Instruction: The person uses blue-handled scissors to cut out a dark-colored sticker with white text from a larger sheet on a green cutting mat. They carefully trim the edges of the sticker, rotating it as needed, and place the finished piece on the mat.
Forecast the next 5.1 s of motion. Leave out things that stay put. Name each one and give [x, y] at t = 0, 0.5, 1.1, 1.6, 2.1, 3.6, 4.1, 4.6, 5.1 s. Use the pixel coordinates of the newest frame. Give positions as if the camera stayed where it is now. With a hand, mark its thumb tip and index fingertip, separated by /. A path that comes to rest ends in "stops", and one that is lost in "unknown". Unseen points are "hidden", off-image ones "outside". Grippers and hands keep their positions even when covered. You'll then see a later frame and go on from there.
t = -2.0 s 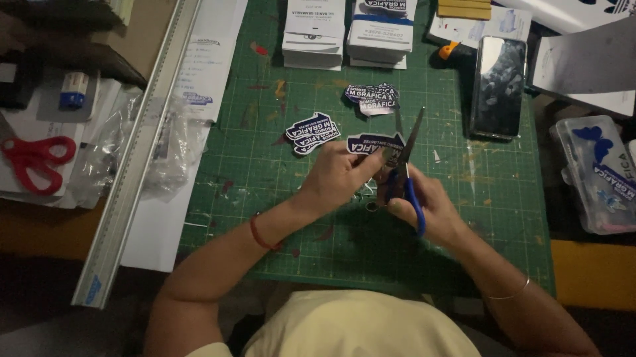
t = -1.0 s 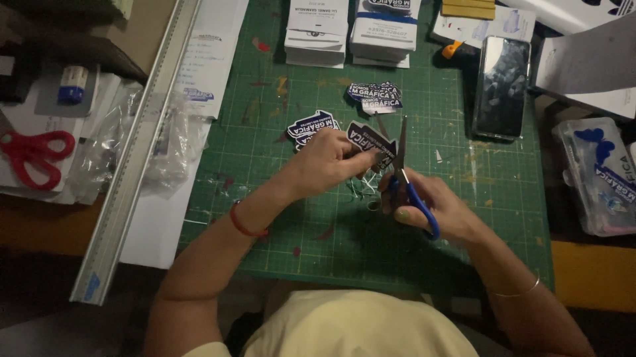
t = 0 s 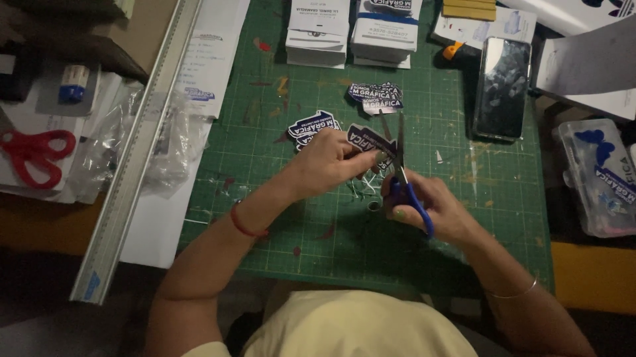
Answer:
blue-handled scissors: [400, 176] [401, 175] [429, 166] [403, 168] [391, 179] [402, 174] stops
dark sticker with white text: [373, 144] [373, 145] [399, 164] [385, 118] [400, 135] [405, 131] stops
left hand: [374, 160]/[362, 178] [374, 165]/[367, 183] [394, 191]/[385, 194] [368, 147]/[372, 136] [376, 152]/[374, 149] [391, 152]/[390, 158] [382, 154]/[381, 157] [381, 149]/[377, 155] [384, 156]/[382, 165]
right hand: [388, 216]/[382, 198] [387, 213]/[383, 196] [406, 184]/[412, 177] [380, 204]/[382, 183] [373, 217]/[376, 198] [386, 209]/[378, 202] [381, 217]/[384, 205] [383, 217]/[384, 203] [382, 214]/[382, 199]

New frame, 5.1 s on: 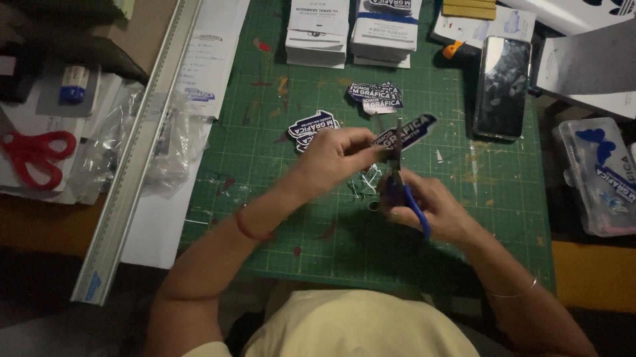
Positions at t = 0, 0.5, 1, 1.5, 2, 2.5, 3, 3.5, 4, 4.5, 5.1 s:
blue-handled scissors: [397, 177] [407, 176] [408, 176] [411, 175] [418, 173] [420, 170] [403, 170] [401, 173] [396, 175] [389, 179] [389, 180]
dark sticker with white text: [404, 135] [396, 137] [396, 138] [400, 143] [404, 151] [405, 151] [387, 149] [384, 157] [373, 159] stops
left hand: [384, 156]/[381, 165] [396, 159]/[385, 185] [396, 160]/[388, 184] [401, 168]/[395, 187] [400, 176]/[399, 191] [394, 177]/[389, 188] [374, 157]/[389, 143] [380, 157]/[385, 158] [375, 161]/[381, 163] [366, 156]/[371, 168] [374, 158]/[375, 171]
right hand: [382, 215]/[382, 199] [394, 217]/[387, 204] [392, 215]/[385, 204] [394, 212]/[382, 195] [396, 205]/[387, 189] [396, 201]/[393, 191] [386, 203]/[386, 187] [379, 207]/[378, 189] [382, 214]/[381, 198] [383, 220]/[385, 207] [381, 217]/[379, 201]

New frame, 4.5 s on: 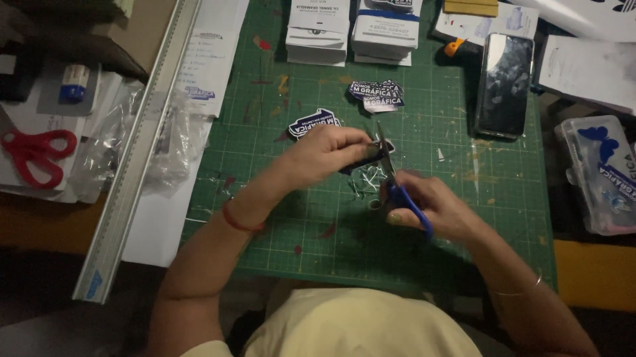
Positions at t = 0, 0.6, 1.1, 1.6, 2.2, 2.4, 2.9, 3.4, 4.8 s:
blue-handled scissors: [391, 177] [391, 178] [407, 176] [409, 174] [408, 167] [407, 167] [409, 167] [409, 167] [399, 170]
dark sticker with white text: [369, 157] [371, 160] [392, 173] [397, 173] [385, 157] [382, 148] [382, 146] [382, 147] [368, 140]
left hand: [367, 154]/[372, 166] [376, 156]/[377, 169] [395, 163]/[392, 183] [396, 162]/[402, 182] [381, 151]/[389, 124] [380, 144]/[390, 123] [378, 139]/[393, 125] [382, 141]/[396, 127] [370, 134]/[381, 123]
right hand: [384, 218]/[386, 205] [383, 215]/[380, 199] [390, 215]/[384, 199] [392, 209]/[380, 191] [390, 200]/[384, 187] [391, 198]/[385, 184] [390, 205]/[383, 182] [393, 202]/[382, 182] [391, 208]/[390, 198]

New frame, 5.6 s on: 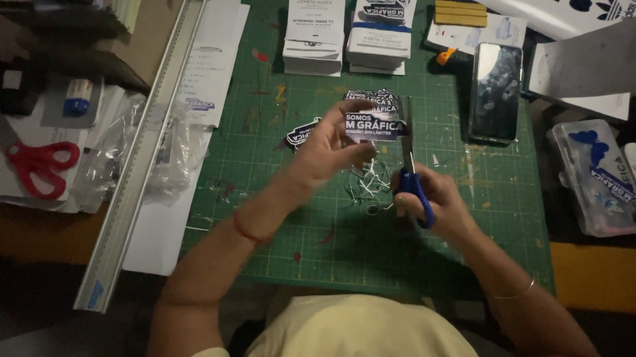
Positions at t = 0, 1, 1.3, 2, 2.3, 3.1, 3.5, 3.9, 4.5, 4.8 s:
blue-handled scissors: [409, 168] [399, 176] [398, 176] [400, 174] [396, 178] [394, 179] [391, 181] [390, 183] [401, 178] [402, 177]
dark sticker with white text: [375, 126] [370, 141] [369, 139] [371, 125] [372, 128] [378, 134] [382, 134] [387, 135] stops
left hand: [373, 153]/[368, 107] [371, 146]/[364, 164] [369, 142]/[362, 160] [370, 143]/[364, 160] [371, 140]/[361, 153] [373, 142]/[363, 150] [371, 139]/[369, 147] [376, 142]/[371, 150] [380, 150]/[376, 158] [382, 150]/[377, 160]
right hand: [391, 200]/[393, 187] [382, 215]/[379, 194] [385, 214]/[383, 197] [385, 212]/[386, 199] [380, 220]/[381, 200] [380, 219]/[381, 201] [381, 220]/[381, 205] [377, 225]/[378, 204] [381, 220]/[379, 202] [388, 221]/[381, 203]

